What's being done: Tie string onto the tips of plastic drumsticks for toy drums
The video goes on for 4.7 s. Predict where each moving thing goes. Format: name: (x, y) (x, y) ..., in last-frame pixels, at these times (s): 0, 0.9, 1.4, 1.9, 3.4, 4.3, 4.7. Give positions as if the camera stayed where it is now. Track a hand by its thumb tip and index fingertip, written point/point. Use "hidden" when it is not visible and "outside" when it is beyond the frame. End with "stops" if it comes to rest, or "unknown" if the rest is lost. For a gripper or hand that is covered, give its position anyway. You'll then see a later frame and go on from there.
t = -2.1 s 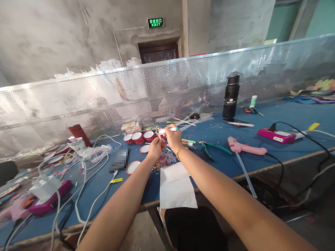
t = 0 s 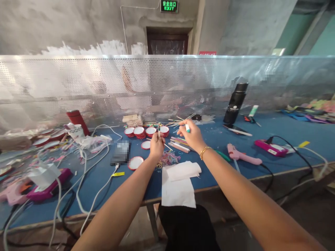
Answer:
thin white drumstick: (159, 134) (148, 131) (142, 129) (138, 129) (159, 132) (164, 132) (164, 132)
white marker with green end: (187, 127) (201, 138) (179, 136) (168, 142) (187, 144) (184, 144) (183, 144)
right hand: (179, 127)/(179, 126) (197, 142)/(193, 139) (178, 140)/(174, 136) (166, 144)/(163, 141) (185, 140)/(182, 139) (181, 140)/(181, 144) (178, 142)/(177, 141)

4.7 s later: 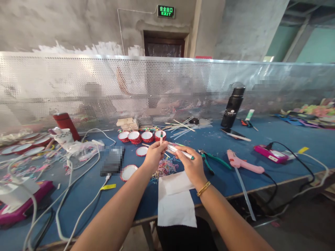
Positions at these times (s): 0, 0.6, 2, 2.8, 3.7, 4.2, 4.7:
thin white drumstick: (161, 139) (160, 138) (152, 138) (152, 135) (153, 137) (155, 139) (156, 137)
white marker with green end: (182, 152) (183, 150) (170, 147) hidden hidden hidden hidden
left hand: (171, 142)/(167, 147) (168, 139)/(168, 143) (152, 135)/(157, 140) (153, 133)/(158, 140) (159, 135)/(161, 141) (161, 140)/(163, 141) (162, 140)/(164, 141)
right hand: (176, 151)/(175, 149) (180, 147)/(177, 146) (175, 160)/(170, 161) (165, 156)/(166, 157) (190, 147)/(187, 148) stops

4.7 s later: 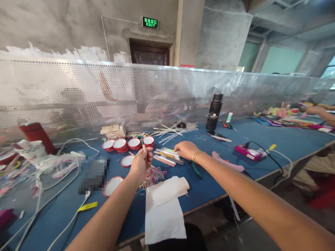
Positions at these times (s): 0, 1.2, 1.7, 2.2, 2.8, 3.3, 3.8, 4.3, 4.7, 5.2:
thin white drumstick: (143, 146) (144, 147) (143, 147) (149, 149) (124, 138) (146, 146) (134, 146) (139, 146) (148, 149) (150, 150)
white marker with black end: hidden (172, 152) (165, 152) (168, 156) (193, 170) (170, 154) (163, 153) (163, 139) (163, 152) (165, 154)
left hand: (149, 148)/(151, 149) (149, 149)/(152, 150) (152, 146)/(150, 152) (155, 147)/(153, 158) (137, 135)/(134, 144) (156, 149)/(152, 153) (141, 145)/(142, 147) (146, 144)/(147, 147) (157, 152)/(156, 156) (158, 152)/(156, 158)
right hand: (179, 152)/(175, 153) (181, 155)/(181, 154) (175, 156)/(176, 157) (164, 149)/(164, 156) (179, 158)/(173, 160) (157, 159)/(160, 151) (159, 157)/(157, 153) (156, 136)/(152, 139) (156, 150)/(157, 150) (157, 151)/(158, 151)

